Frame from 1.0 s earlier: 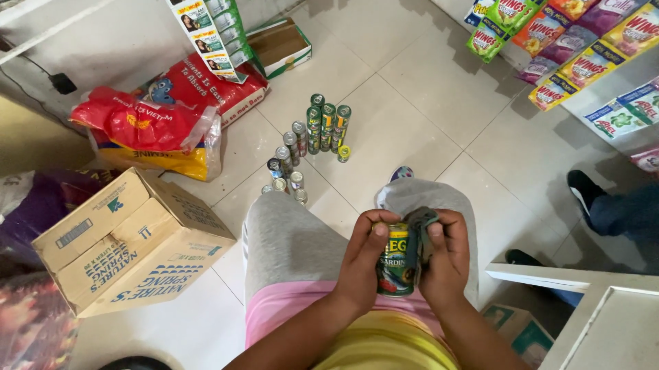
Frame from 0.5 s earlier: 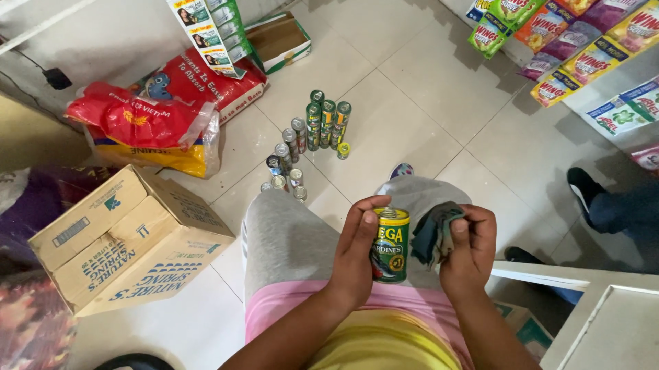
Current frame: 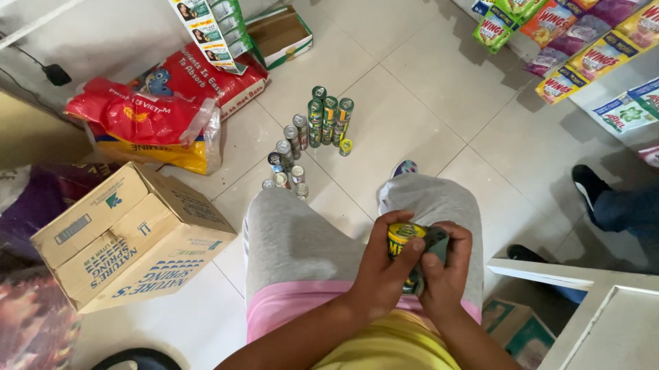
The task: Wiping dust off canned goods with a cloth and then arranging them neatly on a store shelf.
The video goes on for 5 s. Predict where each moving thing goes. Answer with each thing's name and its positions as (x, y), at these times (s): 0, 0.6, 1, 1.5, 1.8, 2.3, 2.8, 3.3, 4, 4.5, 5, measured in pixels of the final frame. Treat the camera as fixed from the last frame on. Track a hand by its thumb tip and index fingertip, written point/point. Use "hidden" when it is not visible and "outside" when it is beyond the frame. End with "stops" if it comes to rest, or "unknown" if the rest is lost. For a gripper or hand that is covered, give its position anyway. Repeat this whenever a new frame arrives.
green and yellow Mega sardines can: (405, 253) (398, 152) (474, 16) outside outside outside outside outside outside outside outside
dark green cloth: (435, 248) (426, 160) (494, 62) outside outside outside outside outside outside outside outside
left hand: (415, 242)/(409, 217) (402, 156)/(392, 134) (473, 34)/(462, 16) outside outside outside outside outside outside outside outside
right hand: (428, 255)/(438, 230) (429, 159)/(426, 143) (472, 72)/(479, 52) outside outside outside outside outside outside outside outside

